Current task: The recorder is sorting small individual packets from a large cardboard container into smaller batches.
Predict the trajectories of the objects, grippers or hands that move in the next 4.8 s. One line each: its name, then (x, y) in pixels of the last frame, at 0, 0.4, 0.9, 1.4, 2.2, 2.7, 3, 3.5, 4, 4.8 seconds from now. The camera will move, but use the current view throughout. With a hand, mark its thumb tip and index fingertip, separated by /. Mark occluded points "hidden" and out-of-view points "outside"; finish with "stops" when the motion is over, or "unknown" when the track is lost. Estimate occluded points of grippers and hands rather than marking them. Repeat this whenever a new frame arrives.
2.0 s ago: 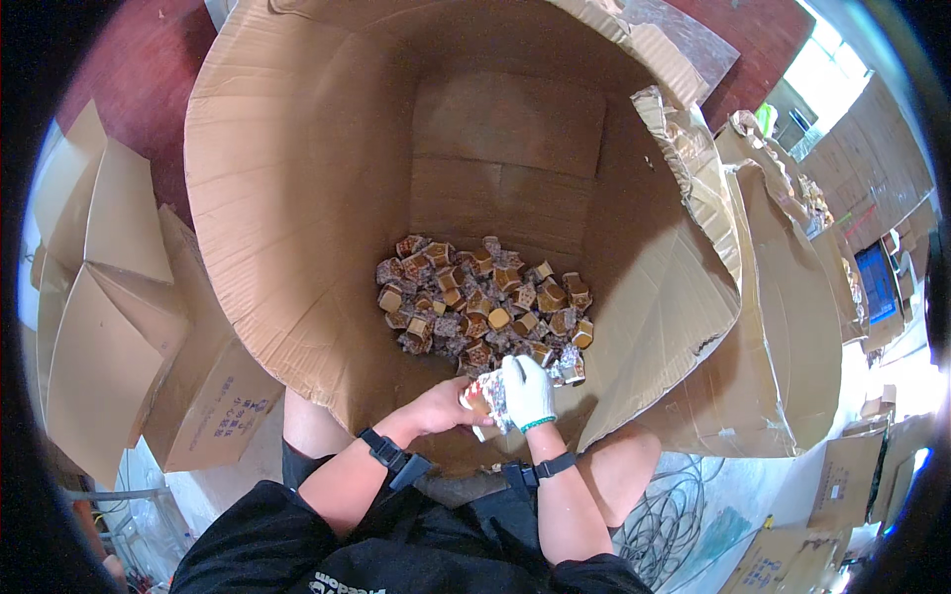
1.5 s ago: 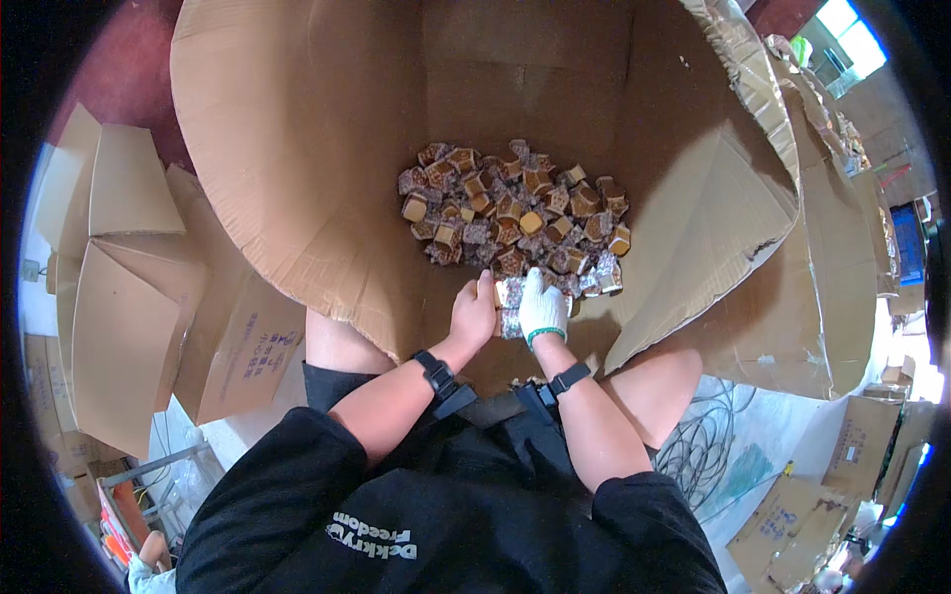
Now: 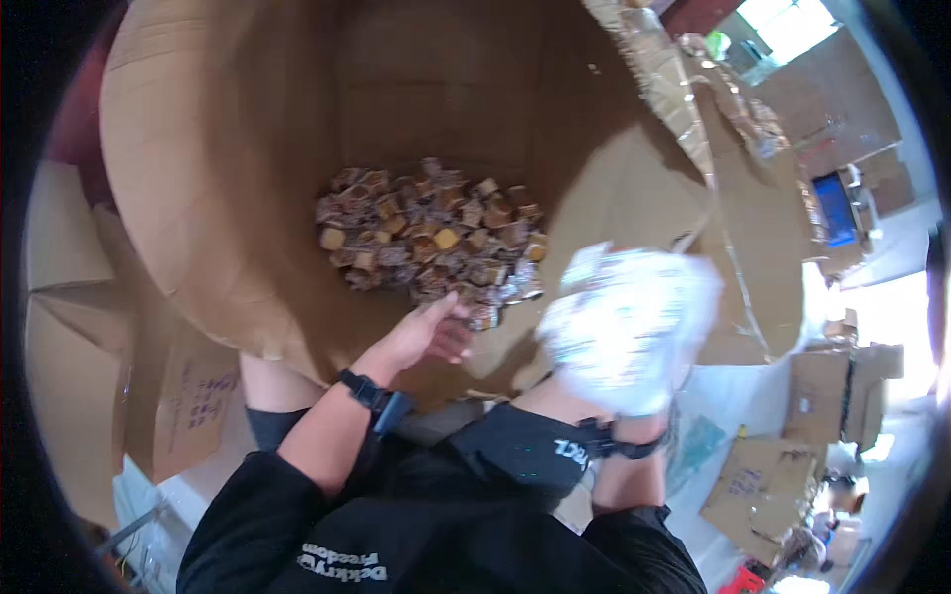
bunch of small gingerbread-house pieces: hidden hidden hidden (501, 276) (536, 278) (461, 272) (467, 285) (451, 293) (435, 299) (457, 306)
left hand: (456, 297)/(470, 314) (475, 371)/(458, 360) (482, 378)/(465, 376) (491, 379)/(470, 381) (474, 372)/(464, 364) (451, 285)/(440, 265) (415, 267)/(444, 273) (414, 273)/(444, 279) (406, 282)/(439, 284) (439, 287)/(435, 289)
right hand: (653, 278)/(654, 252) (795, 251)/(806, 240) (481, 281)/(500, 259) (490, 280)/(508, 263) (541, 263)/(537, 268) (495, 252)/(468, 253) (497, 283)/(477, 279) (440, 330)/(439, 304) (436, 315)/(435, 296) (480, 265)/(476, 289)

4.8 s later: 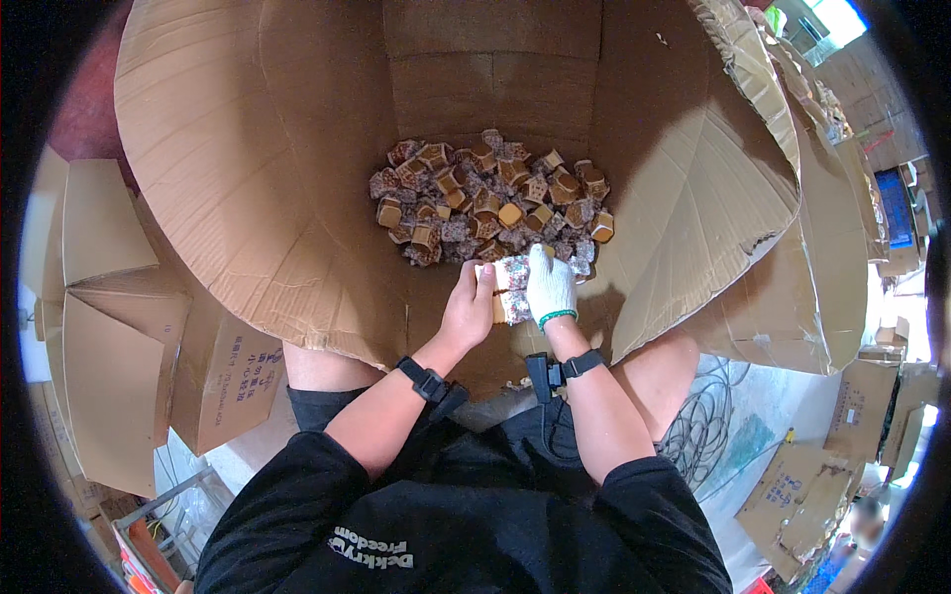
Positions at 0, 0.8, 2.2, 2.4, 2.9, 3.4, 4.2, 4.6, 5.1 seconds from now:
bunch of small gingerbread-house pieces: (511, 288) (495, 295) (690, 284) hidden hidden hidden hidden hidden hidden
bunch of small gingerbread-house pieces: hidden hidden hidden hidden hidden (583, 256) (501, 265) (499, 285) (495, 292)
left hand: (491, 269)/(488, 270) (460, 261)/(474, 282) (490, 261)/(520, 285) (510, 267)/(527, 283) (469, 259)/(479, 264) (498, 268)/(506, 274) (473, 248)/(488, 253) (478, 257)/(502, 272) (476, 260)/(511, 269)
right hand: (535, 245)/(532, 269) (513, 257)/(515, 279) (727, 298)/(714, 245) (900, 271)/(868, 233) (505, 240)/(515, 241) (554, 280)/(564, 262) (498, 265)/(524, 262) (504, 277)/(526, 284) (508, 268)/(534, 247)

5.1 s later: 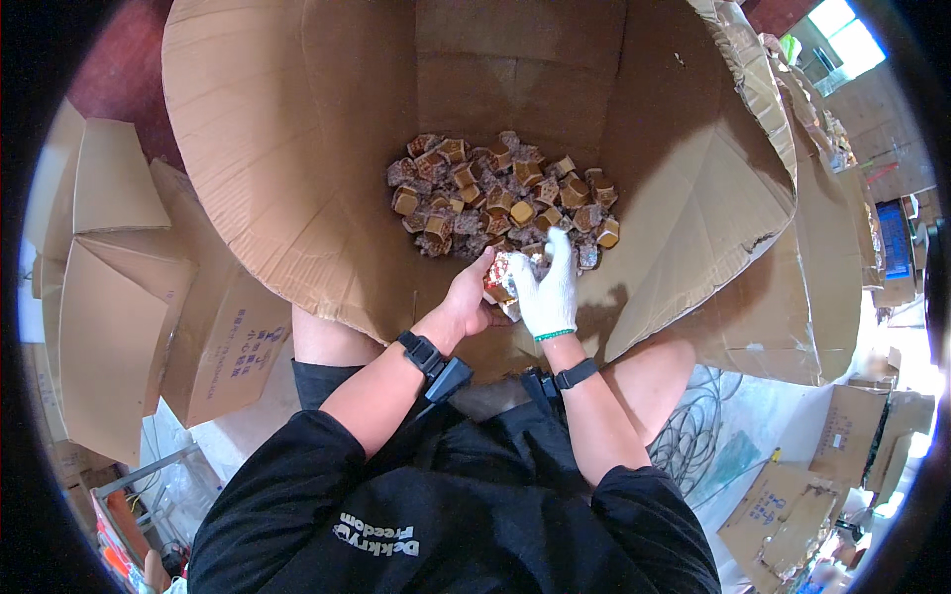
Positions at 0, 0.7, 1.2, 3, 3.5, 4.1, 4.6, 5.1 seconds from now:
bunch of small gingerbread-house pieces: (507, 282) (505, 270) (498, 260) (495, 271) (878, 264) hidden hidden hidden
bunch of small gingerbread-house pieces: hidden hidden hidden hidden hidden hidden (515, 196) (530, 212)
left hand: (490, 250)/(522, 263) (492, 258)/(486, 253) (477, 252)/(478, 243) (475, 240)/(516, 253) (529, 301)/(509, 296) (540, 352)/(527, 348) (543, 376)/(536, 375) (529, 294)/(516, 293)
right hand: (522, 260)/(548, 243) (530, 261)/(527, 276) (515, 266)/(529, 263) (526, 264)/(544, 219) (873, 275)/(886, 266) (485, 185)/(502, 178) (500, 203)/(537, 193) (541, 196)/(532, 200)

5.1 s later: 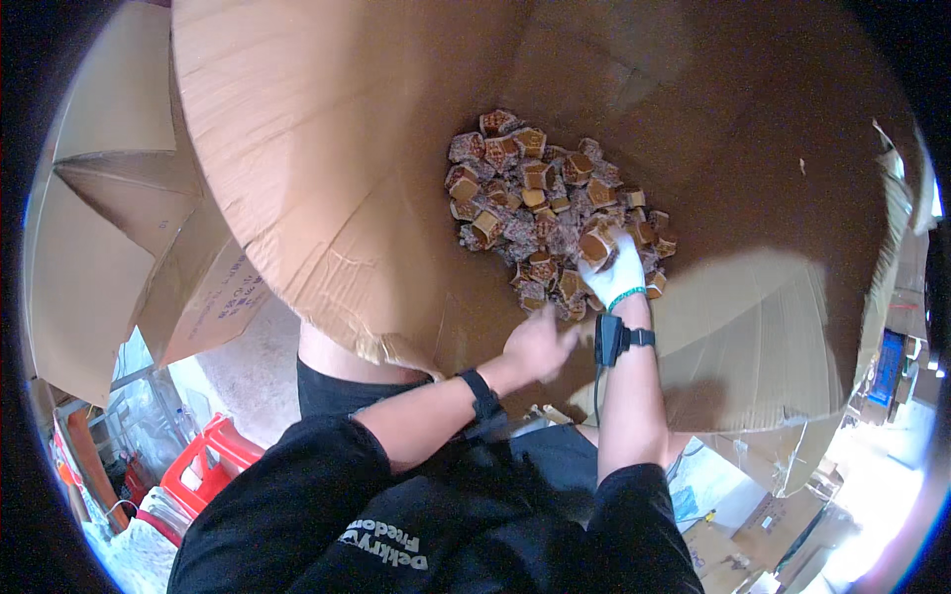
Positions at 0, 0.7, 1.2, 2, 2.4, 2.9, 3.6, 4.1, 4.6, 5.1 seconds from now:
bunch of small gingerbread-house pieces: (597, 244) (579, 329) (553, 327) (548, 331) (547, 331) (541, 318) (855, 434) hidden hidden hidden
left hand: (572, 336)/(555, 324) (561, 297)/(569, 299) (544, 288)/(557, 304) (537, 302)/(540, 305) (532, 290)/(535, 312) (531, 284)/(563, 296) (528, 366)/(513, 350) (571, 347)/(604, 317) outside outside
right hand: (616, 233)/(603, 231) (599, 352)/(592, 329) (555, 359)/(565, 339) (576, 309)/(572, 314) (592, 303)/(570, 316) (584, 289)/(576, 285) (839, 443)/(847, 438) (721, 375)/(743, 363) (740, 389)/(750, 373) (735, 385)/(744, 368)

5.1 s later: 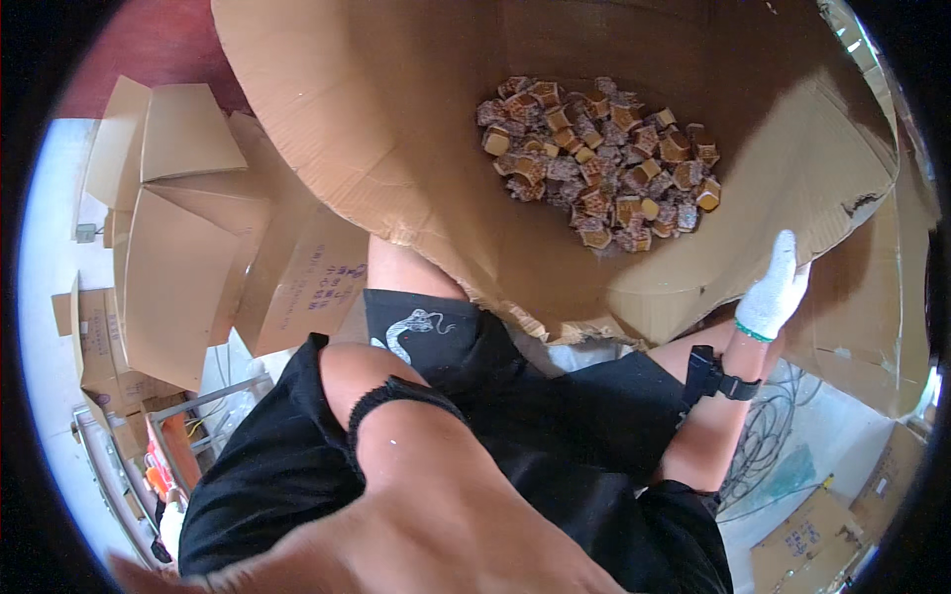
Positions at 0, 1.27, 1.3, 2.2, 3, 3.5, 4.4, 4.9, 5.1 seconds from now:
bunch of small gingerbread-house pieces: hidden hidden hidden (563, 186) (568, 205) (614, 205) (610, 197) (595, 189) (606, 208)
left hand: outside/(739, 516) (583, 293)/(570, 285) (572, 294)/(555, 285) (580, 371)/(588, 357) (592, 334)/(591, 324) (590, 259)/(583, 235) (579, 171)/(595, 172) (564, 161)/(590, 171) (589, 176)/(579, 166)
right hand: (787, 233)/(795, 219) (640, 183)/(656, 159) (610, 172)/(620, 156) (558, 215)/(571, 178) (568, 196)/(592, 179) (607, 193)/(625, 173) (606, 223)/(638, 169) (607, 199)/(634, 167) (653, 175)/(641, 202)

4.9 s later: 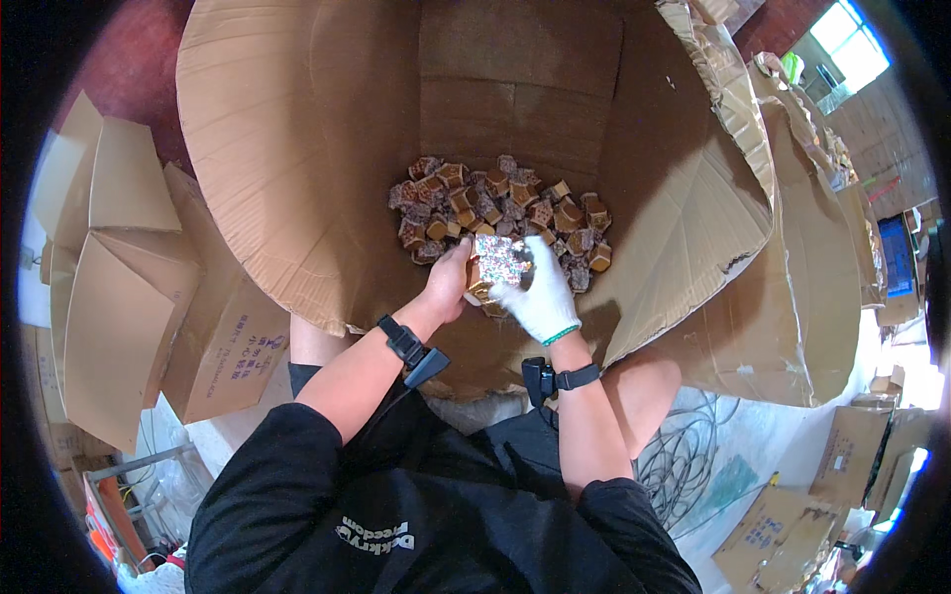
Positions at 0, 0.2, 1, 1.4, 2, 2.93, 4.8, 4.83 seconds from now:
bunch of small gingerbread-house pieces: (498, 267) (508, 283) (510, 290) (506, 297) (508, 304) (862, 303) hidden hidden
left hand: (471, 242)/(494, 250) (492, 258)/(483, 248) (496, 262)/(494, 247) (488, 267)/(486, 270) (480, 268)/(497, 282) (534, 285)/(541, 302) (518, 382)/(522, 376) (519, 381)/(522, 373)
right hand: (507, 277)/(533, 246) (550, 251)/(541, 275) (542, 254)/(535, 273) (533, 262)/(529, 283) (536, 267)/(515, 280) (871, 305)/(896, 308) (504, 270)/(509, 267) (495, 273)/(502, 269)

